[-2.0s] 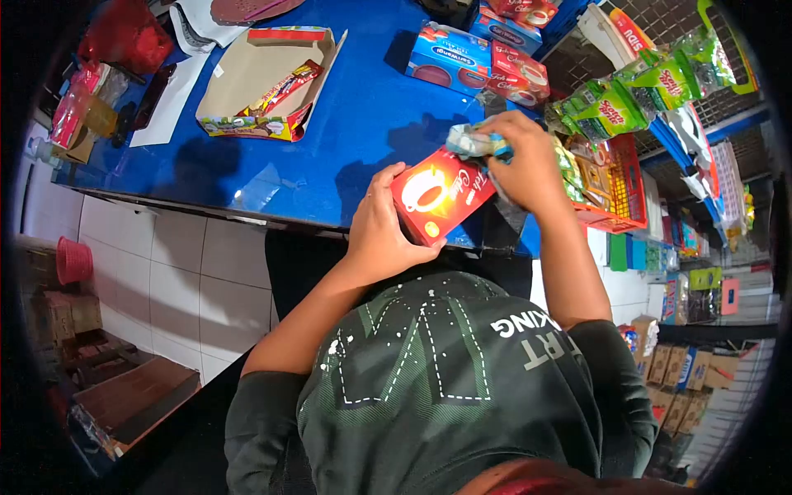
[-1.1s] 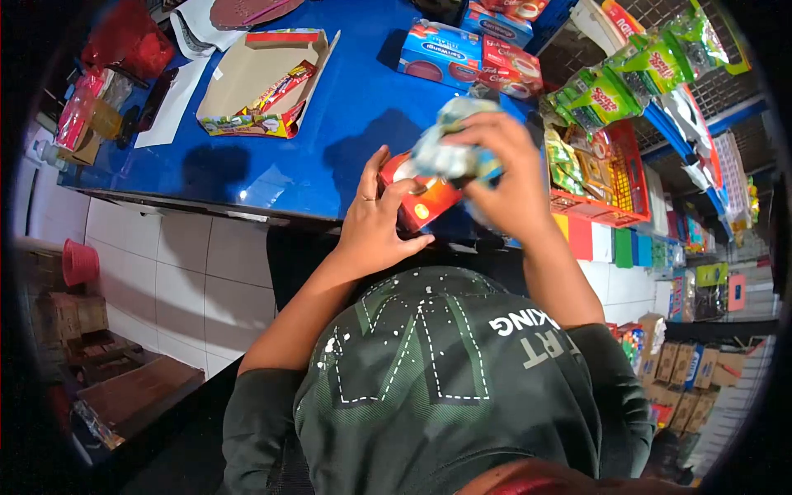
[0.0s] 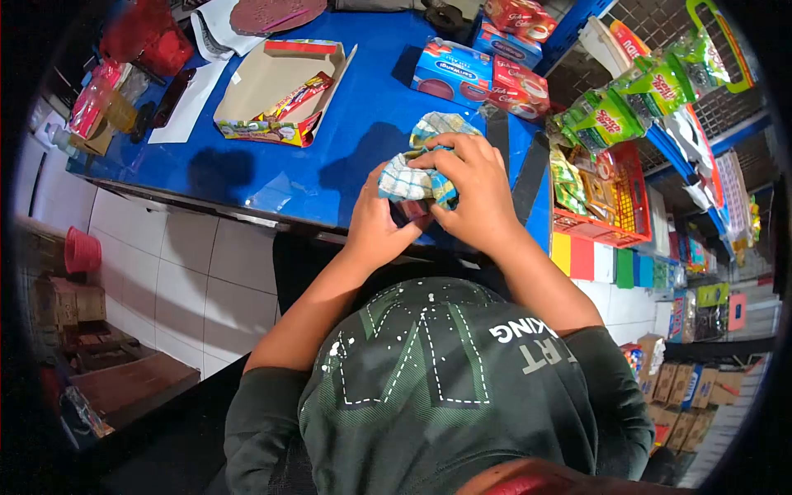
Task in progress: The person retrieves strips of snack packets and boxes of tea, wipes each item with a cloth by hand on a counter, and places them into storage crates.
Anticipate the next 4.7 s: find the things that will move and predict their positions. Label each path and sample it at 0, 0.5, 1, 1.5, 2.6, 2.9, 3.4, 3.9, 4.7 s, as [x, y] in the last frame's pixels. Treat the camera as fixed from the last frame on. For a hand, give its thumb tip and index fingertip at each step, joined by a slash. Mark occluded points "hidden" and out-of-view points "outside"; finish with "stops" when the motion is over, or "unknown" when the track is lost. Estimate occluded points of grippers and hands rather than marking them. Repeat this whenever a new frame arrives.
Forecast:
red Teh Celup tea box: [415, 213] [420, 214] [445, 183] [480, 177] [432, 203] [459, 193] [524, 188] [481, 179] [444, 152]
blue and yellow checked cloth: [423, 167] [434, 171] [511, 144] [408, 175] [464, 173] [536, 185] [599, 183] [528, 240] [471, 208]
left hand: [427, 217]/[400, 165] [426, 223]/[402, 171] [424, 214]/[402, 165] [424, 231]/[413, 178] [437, 235]/[402, 163] [440, 231]/[416, 137] [513, 223]/[529, 142] [495, 229]/[469, 150] [428, 132]/[420, 118]
right hand: [438, 195]/[424, 165] [452, 191]/[446, 160] [512, 165]/[515, 133] [424, 201]/[404, 169] [468, 198]/[462, 168] [523, 183]/[534, 162] [591, 192]/[614, 167] [533, 272]/[535, 248] [472, 252]/[476, 225]

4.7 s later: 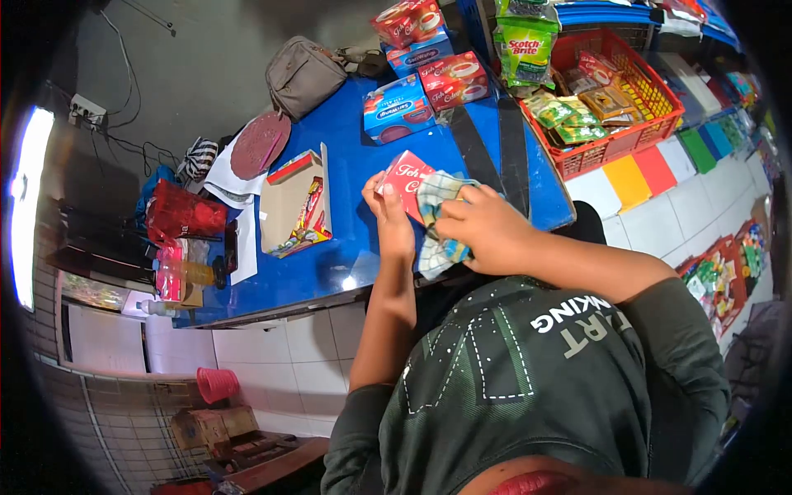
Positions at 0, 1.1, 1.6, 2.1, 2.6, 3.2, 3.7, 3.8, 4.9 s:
red Teh Celup tea box: [411, 187] [416, 192] [416, 184] [422, 197] [429, 210] [411, 223] [384, 228] [380, 225] [414, 195]
blue and yellow checked cloth: [443, 220] [517, 196] [494, 209] [410, 226] [479, 181] [498, 157] [444, 215] [463, 183] [475, 158]
left hand: [382, 184]/[381, 173] [405, 199]/[407, 152] [403, 217]/[402, 164] [436, 232]/[411, 187] [442, 238]/[400, 198] [404, 257]/[370, 211] [366, 266]/[347, 216] [355, 276]/[334, 224] [416, 232]/[357, 196]
right hand: [469, 253]/[451, 232] [517, 214]/[485, 175] [511, 212]/[488, 188] [443, 242]/[405, 230] [502, 200]/[470, 182] [507, 164]/[482, 143] [472, 226]/[437, 205] [481, 195]/[455, 168] [432, 211]/[426, 126]

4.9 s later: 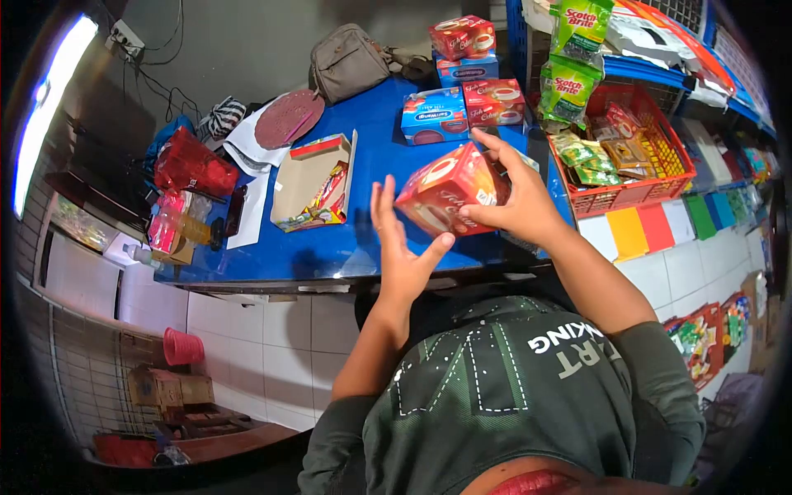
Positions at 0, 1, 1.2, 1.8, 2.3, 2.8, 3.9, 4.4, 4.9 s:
red Teh Celup tea box: [450, 192] [443, 216] [452, 204] [439, 220] [446, 225] [469, 228] [459, 231] [530, 219] [617, 158]
left hand: [443, 228]/[395, 181] [404, 213]/[441, 206] [380, 210]/[439, 198] [368, 256]/[407, 183] [413, 265]/[387, 185] [453, 263]/[406, 198] [457, 261]/[414, 199] [545, 217]/[507, 167] [636, 157]/[617, 144]
right hand: [464, 210]/[475, 132] [465, 262]/[454, 171] [468, 251]/[468, 158] [464, 268]/[474, 150] [480, 272]/[480, 163] [477, 223]/[489, 165] [484, 221]/[492, 170] [589, 238]/[591, 193] [646, 177]/[649, 178]

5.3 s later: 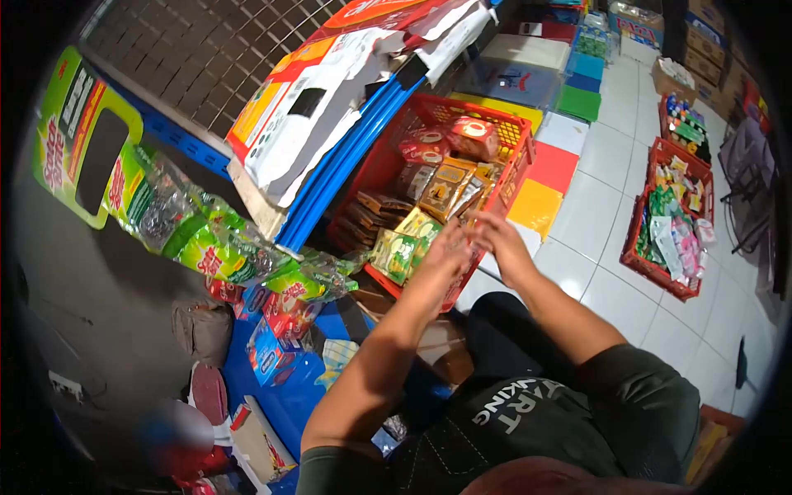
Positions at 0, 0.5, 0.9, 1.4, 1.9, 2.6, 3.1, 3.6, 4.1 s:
red Teh Celup tea box: [288, 313] [288, 313] [288, 313] [285, 311] [262, 352] [322, 450] [333, 449] hidden hidden
blue and yellow checked cloth: [338, 360] [338, 360] [338, 360] [338, 360] [338, 360] [328, 406] [341, 354] [340, 434] [313, 409]
left hand: [462, 242]/[445, 219] [333, 416]/[326, 380] [270, 397]/[265, 375] [290, 340]/[277, 331] [273, 375]/[267, 360] [349, 469]/[304, 464] [362, 457]/[303, 448] [378, 449]/[323, 442] unknown
right hand: [477, 227]/[468, 214] [354, 387]/[333, 368] [299, 328]/[293, 290] [303, 285]/[307, 265] [301, 354]/[280, 323] [319, 431]/[282, 417] [325, 361]/[313, 348] [337, 470]/[313, 467] [311, 433]/[289, 420]

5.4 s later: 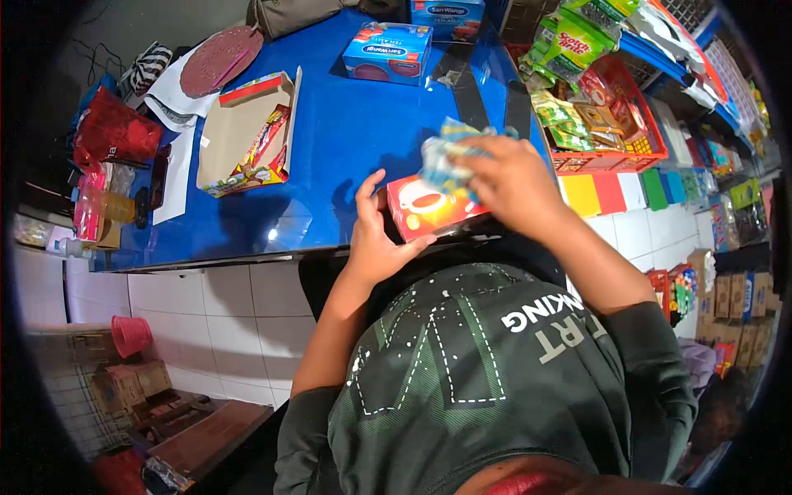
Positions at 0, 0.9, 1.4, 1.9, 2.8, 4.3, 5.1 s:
red Teh Celup tea box: [436, 204] [436, 194] [441, 247] [434, 213] [426, 178] [395, 71] [381, 77]
blue and yellow checked cloth: [454, 158] [493, 139] [425, 198] [465, 156] [480, 97] [513, 109] [513, 109]
left hand: [436, 238]/[387, 174] [429, 230]/[393, 177] [439, 252]/[421, 193] [444, 239]/[403, 175] [426, 224]/[401, 185] [372, 71]/[364, 61] [346, 74]/[341, 54]
right hand: [466, 184]/[455, 163] [485, 137]/[493, 123] [443, 210]/[434, 196] [445, 177]/[435, 158] [474, 78]/[473, 59] [405, 100]/[439, 38] [418, 104]/[423, 45]

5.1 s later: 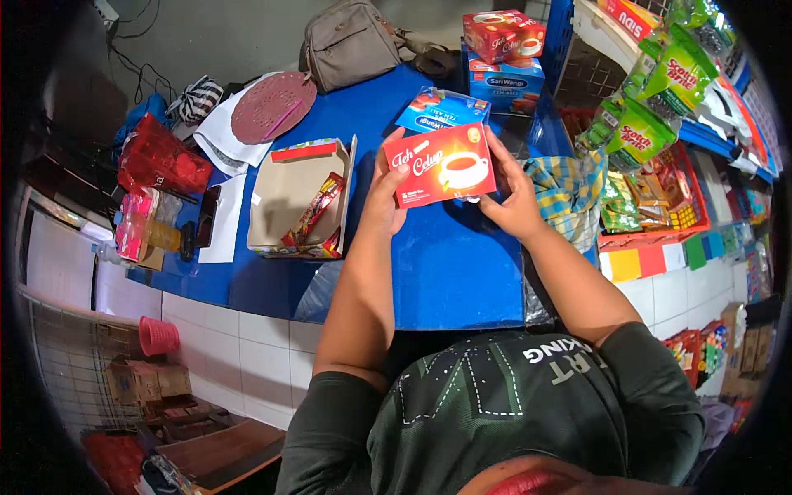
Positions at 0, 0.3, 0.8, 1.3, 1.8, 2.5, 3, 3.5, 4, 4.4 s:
red Teh Celup tea box: [439, 166] [440, 170] [457, 188] [451, 186] [450, 187] [451, 186] [499, 192] [639, 235] [676, 189] [676, 189]
left hand: [404, 163]/[398, 132] [405, 168]/[404, 135] [431, 180]/[421, 161] [425, 178]/[419, 160] [424, 179]/[418, 160] [423, 178]/[418, 159] [493, 195]/[482, 152] [714, 404]/[721, 389] [743, 360]/[749, 346] [662, 436]/[703, 390]
right hand: [475, 198]/[484, 133] [480, 206]/[487, 136] [485, 180]/[488, 138] [482, 185]/[469, 169] unknown

